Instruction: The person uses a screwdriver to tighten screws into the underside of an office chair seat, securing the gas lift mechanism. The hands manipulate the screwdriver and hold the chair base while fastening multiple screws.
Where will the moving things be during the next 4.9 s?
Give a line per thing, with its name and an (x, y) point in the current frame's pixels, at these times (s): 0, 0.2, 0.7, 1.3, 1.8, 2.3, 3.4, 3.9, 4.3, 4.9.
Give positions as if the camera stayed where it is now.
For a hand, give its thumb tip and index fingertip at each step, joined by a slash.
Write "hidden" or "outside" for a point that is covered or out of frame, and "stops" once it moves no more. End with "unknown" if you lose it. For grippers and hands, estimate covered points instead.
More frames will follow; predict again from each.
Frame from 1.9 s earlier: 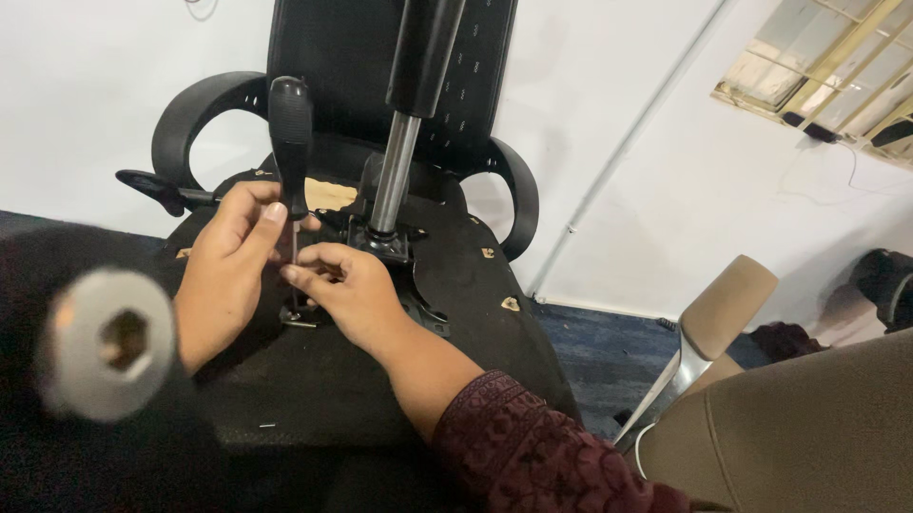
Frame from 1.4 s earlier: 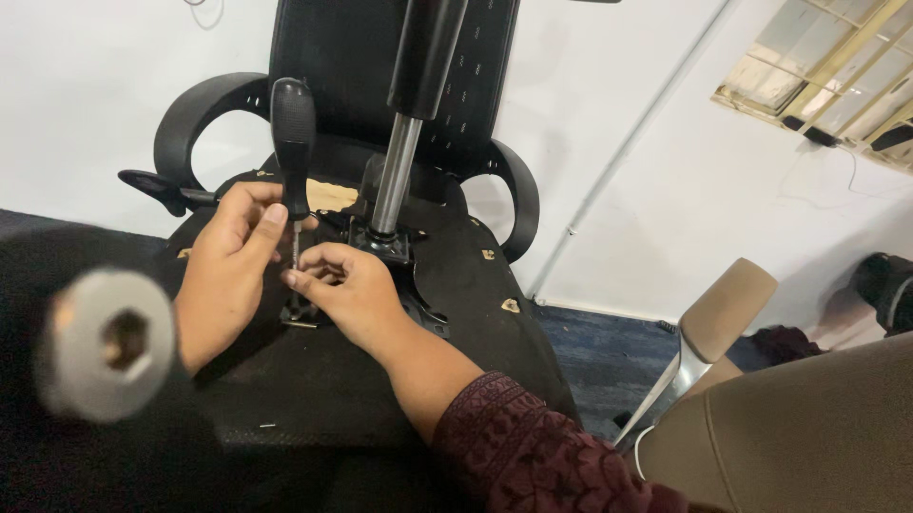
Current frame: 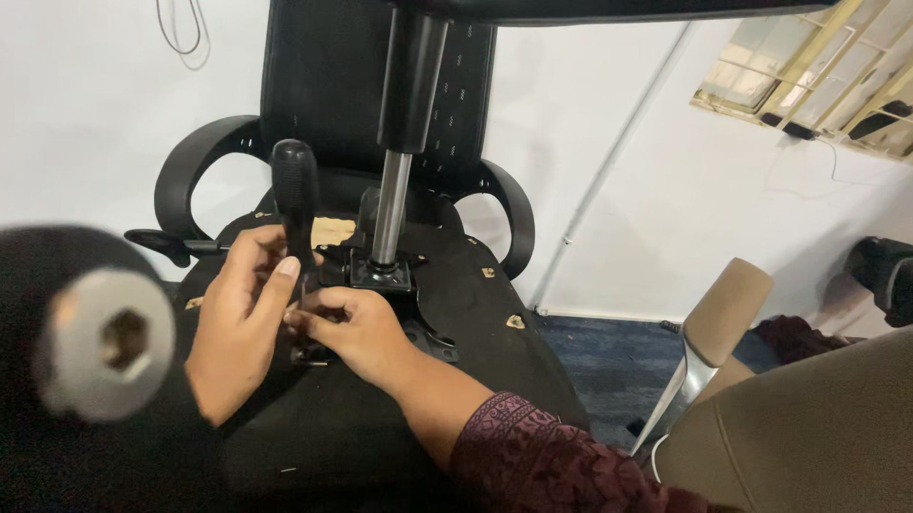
black-handled screwdriver: (298, 235) (283, 233) (300, 229) (303, 229) (303, 227) (299, 245) (267, 223) (270, 223) (259, 215) (223, 205)
small metal screw: (312, 363) (312, 363) (312, 363) (312, 363) (312, 363) (312, 363) (297, 355) stops
left hand: (294, 262)/(295, 238) (300, 263)/(275, 234) (305, 278)/(296, 243) (303, 277)/(296, 243) (305, 283)/(302, 267) (303, 280)/(286, 240) (275, 265)/(259, 228) (278, 266)/(261, 230) (274, 258)/(249, 221) (256, 251)/(221, 216)
right hand: (295, 320)/(287, 319) (297, 324)/(285, 314) (296, 330)/(310, 326) (292, 322)/(300, 322) (293, 321)/(299, 319) (289, 329)/(297, 324) (298, 356)/(296, 347) (294, 355)/(291, 344) (300, 354)/(295, 343) (299, 360)/(299, 334)

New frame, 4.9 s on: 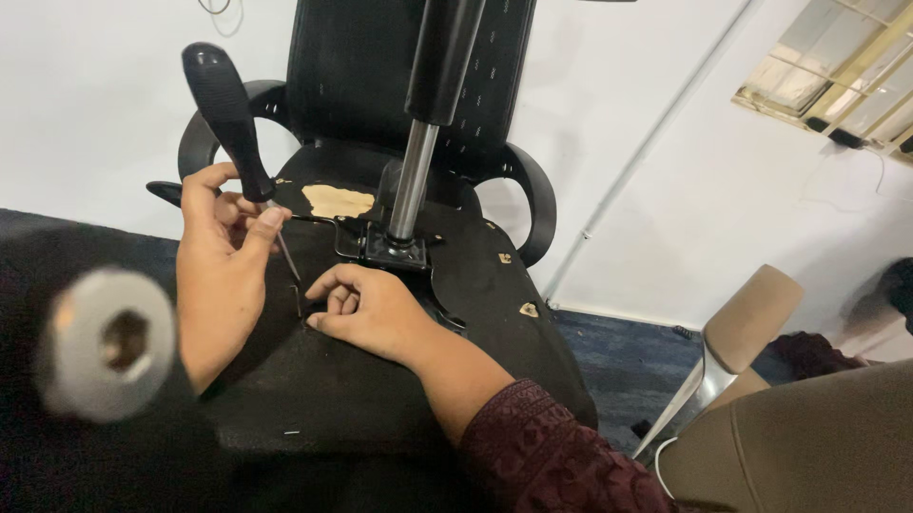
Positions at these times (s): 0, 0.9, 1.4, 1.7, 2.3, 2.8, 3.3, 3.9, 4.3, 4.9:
black-handled screwdriver: (245, 161) (235, 163) (249, 172) (255, 174) (258, 175) (259, 179) (276, 184) (276, 187) (283, 190) (279, 194)
left hand: (275, 211)/(243, 173) (262, 210)/(236, 171) (273, 216)/(251, 179) (276, 219)/(254, 185) (278, 220)/(257, 185) (282, 218)/(260, 186) (287, 226)/(272, 186) (288, 226)/(291, 191) (291, 230)/(299, 193) (307, 234)/(303, 195)
right hand: (310, 326)/(312, 300) (313, 319)/(321, 302) (300, 318)/(309, 314) (299, 329)/(329, 324) (310, 322)/(303, 313) (301, 304)/(314, 307) (315, 327)/(307, 303) (318, 324)/(310, 303) (317, 324)/(313, 306) (306, 309)/(311, 296)

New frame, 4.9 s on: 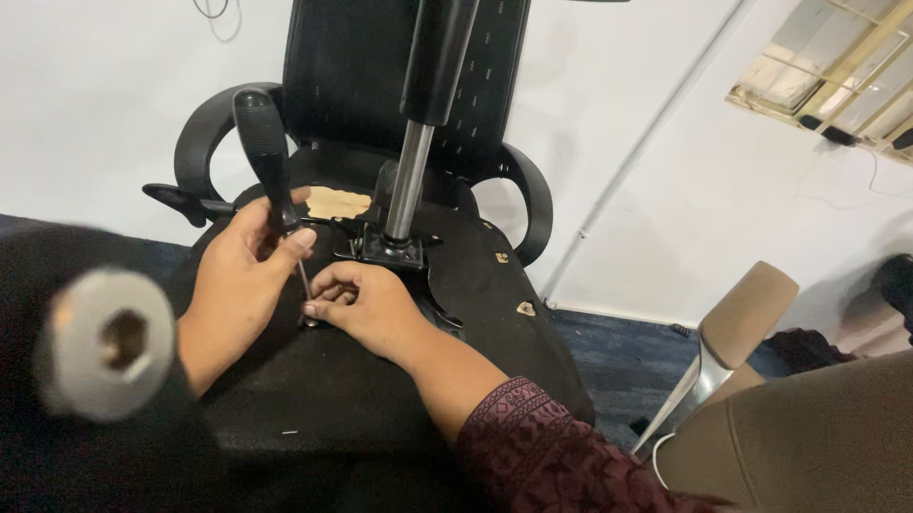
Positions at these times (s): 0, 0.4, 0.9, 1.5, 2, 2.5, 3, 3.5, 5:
black-handled screwdriver: (280, 198) (298, 197) (305, 194) (303, 198) (286, 190) (258, 183) (263, 186) (264, 188) (277, 191)
left hand: (308, 237)/(304, 199) (319, 246)/(313, 198) (309, 235)/(305, 206) (300, 225)/(312, 207) (302, 223)/(298, 196) (273, 211)/(272, 183) (274, 212)/(276, 186) (278, 213)/(278, 188) (285, 217)/(288, 192)
right hand: (307, 311)/(311, 299) (309, 317)/(313, 304) (301, 318)/(307, 306) (300, 315)/(312, 308) (302, 322)/(308, 306) (292, 324)/(331, 318) (294, 324)/(315, 316) (304, 320)/(306, 316) (296, 319)/(313, 311)

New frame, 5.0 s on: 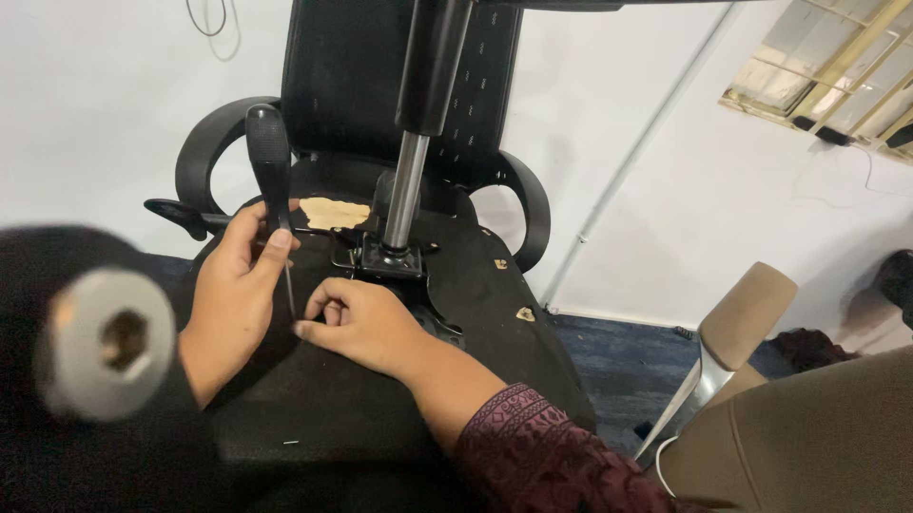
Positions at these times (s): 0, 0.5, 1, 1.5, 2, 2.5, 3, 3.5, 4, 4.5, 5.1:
black-handled screwdriver: (277, 208) (276, 209) (279, 209) (278, 210) (282, 217) stops
right hand: (299, 334)/(316, 325) (311, 333)/(309, 328) (313, 337)/(317, 332) (297, 334)/(312, 330) (292, 346)/(333, 334) (295, 341)/(331, 335) (300, 338)/(325, 334) (305, 335)/(313, 330) stops

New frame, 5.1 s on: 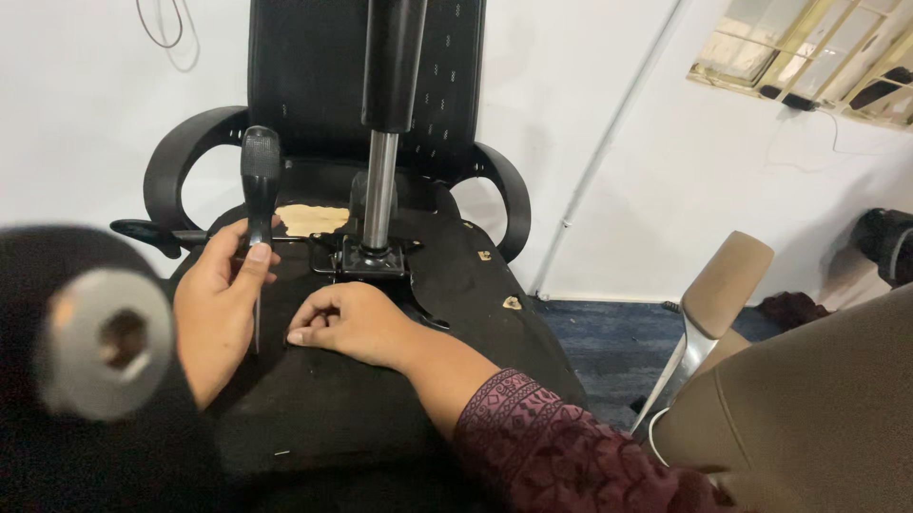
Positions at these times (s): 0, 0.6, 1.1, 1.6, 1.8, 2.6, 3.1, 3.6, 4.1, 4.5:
right hand: (288, 344)/(295, 339) (294, 341)/(294, 337) (292, 346)/(292, 338) (282, 343)/(295, 334) (285, 348)/(296, 339) (279, 353)/(318, 337) (286, 348)/(307, 340) (282, 346)/(299, 331) (284, 344)/(292, 336) (293, 340)/(293, 335)

